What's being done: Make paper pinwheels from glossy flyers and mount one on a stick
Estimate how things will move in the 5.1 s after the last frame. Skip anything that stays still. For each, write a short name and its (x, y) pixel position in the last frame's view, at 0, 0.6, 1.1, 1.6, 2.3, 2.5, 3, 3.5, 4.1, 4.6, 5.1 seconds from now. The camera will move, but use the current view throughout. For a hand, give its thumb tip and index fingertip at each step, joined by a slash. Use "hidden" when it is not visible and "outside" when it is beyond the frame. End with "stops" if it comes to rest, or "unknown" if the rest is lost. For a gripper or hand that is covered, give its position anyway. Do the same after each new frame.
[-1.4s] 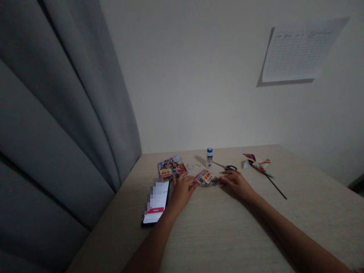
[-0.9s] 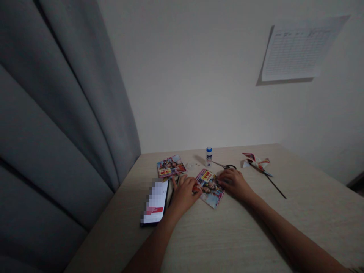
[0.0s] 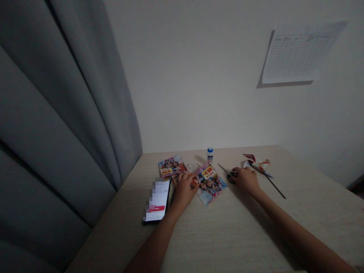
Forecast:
colorful glossy flyer square: (208, 184) (204, 177) (205, 178) (206, 172) (197, 165) (194, 164) (188, 164) stops
black-handled scissors: (228, 174) (224, 169) (219, 172) (223, 169) (223, 169) (218, 179) (211, 190) stops
right hand: (232, 177)/(233, 172) (226, 175)/(224, 168) (223, 176)/(218, 169) (224, 173)/(220, 166) (220, 172)/(220, 170) (216, 181)/(217, 184) (209, 194)/(207, 194) (210, 196)/(206, 196) stops

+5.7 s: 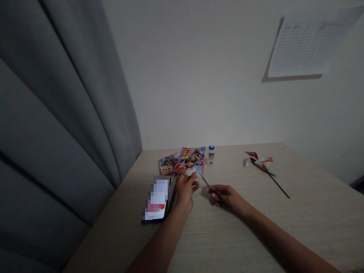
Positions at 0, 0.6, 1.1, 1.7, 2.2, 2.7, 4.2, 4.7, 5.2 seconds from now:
colorful glossy flyer square: (191, 162) (192, 162) (193, 162) (194, 162) (195, 162) (195, 162) (200, 166) stops
left hand: (197, 173)/(192, 176) (199, 173)/(193, 176) (199, 173)/(193, 176) (200, 174)/(194, 177) (201, 174)/(195, 178) (202, 174)/(196, 177) (205, 177)/(199, 181) stops

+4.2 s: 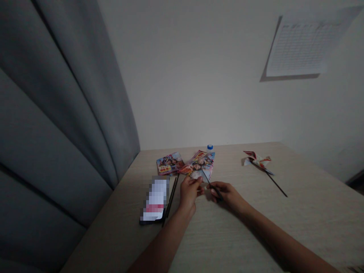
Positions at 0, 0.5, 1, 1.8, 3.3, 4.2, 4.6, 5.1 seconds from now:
colorful glossy flyer square: (200, 165) (201, 167) (201, 167) (192, 163) (212, 168) (207, 166) (187, 159) (182, 160)
black-handled scissors: (210, 184) (210, 184) (210, 183) (219, 175) (227, 170) (222, 173) (213, 182) (210, 189)
left hand: (205, 177)/(198, 181) (206, 178)/(200, 181) (206, 178)/(199, 181) (196, 175)/(193, 176) (214, 187)/(210, 183) (207, 178)/(204, 177) (195, 172)/(192, 172) (193, 171)/(189, 172)
right hand: (210, 191)/(207, 191) (210, 190)/(208, 192) (210, 190)/(208, 191) (220, 184)/(217, 176) (223, 177)/(224, 170) (218, 178)/(218, 172) (213, 188)/(211, 183) (210, 196)/(207, 194)

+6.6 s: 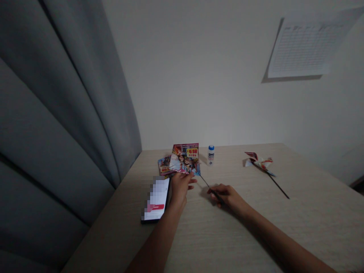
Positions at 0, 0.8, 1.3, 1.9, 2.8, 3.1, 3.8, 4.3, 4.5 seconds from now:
colorful glossy flyer square: (185, 159) (186, 158) (188, 159) (189, 159) (192, 160) (192, 161) (191, 162) (195, 161) (195, 161)
left hand: (195, 171)/(191, 172) (195, 171)/(192, 172) (197, 172)/(194, 173) (198, 173)/(195, 174) (200, 176)/(197, 175) (200, 175)/(197, 176) (197, 172)/(194, 171) stops

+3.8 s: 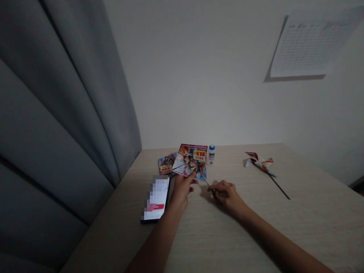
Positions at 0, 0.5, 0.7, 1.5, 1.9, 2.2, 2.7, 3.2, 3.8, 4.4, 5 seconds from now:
colorful glossy flyer square: (191, 162) (195, 161) (195, 161) (196, 161) (196, 162) (197, 161) (197, 162) (197, 162) (197, 162) (192, 162) (205, 176)
black-handled scissors: (211, 189) (210, 188) (210, 188) (210, 187) (209, 186) (209, 185) (209, 185) (209, 185) (209, 186) (211, 187) (227, 172)
left hand: (197, 172)/(194, 171) (199, 173)/(197, 174) (199, 173)/(196, 175) (202, 173)/(197, 174) (201, 173)/(197, 173) (201, 175)/(198, 172) (202, 175)/(198, 172) (202, 175)/(198, 172) (202, 175)/(198, 172) (196, 171)/(193, 171) (202, 180)/(200, 181)
right hand: (209, 197)/(207, 192) (208, 195)/(206, 192) (209, 194)/(206, 192) (209, 194)/(206, 192) (209, 194)/(206, 192) (210, 193)/(206, 192) (210, 194)/(207, 192) (210, 193)/(206, 191) (210, 193)/(206, 191) (212, 195)/(209, 193) (224, 177)/(224, 170)

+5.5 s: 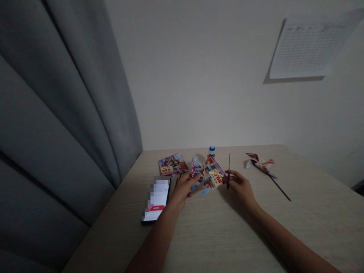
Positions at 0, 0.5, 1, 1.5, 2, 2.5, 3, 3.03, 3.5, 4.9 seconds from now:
colorful glossy flyer square: (206, 174) (205, 171) (206, 173) (207, 172) (200, 168) (191, 163) stops
black-handled scissors: (229, 173) (226, 174) (221, 177) (222, 176) (221, 177) (215, 186) (211, 191) stops
left hand: (201, 175)/(200, 177) (205, 183)/(203, 180) (198, 178)/(196, 175) (209, 183)/(207, 182) (203, 180)/(201, 177) (195, 174)/(192, 171) stops
right hand: (224, 179)/(225, 172) (221, 180)/(223, 173) (217, 185)/(218, 177) (218, 183)/(220, 175) (217, 183)/(217, 175) (213, 192)/(211, 192) (211, 198)/(208, 197) stops

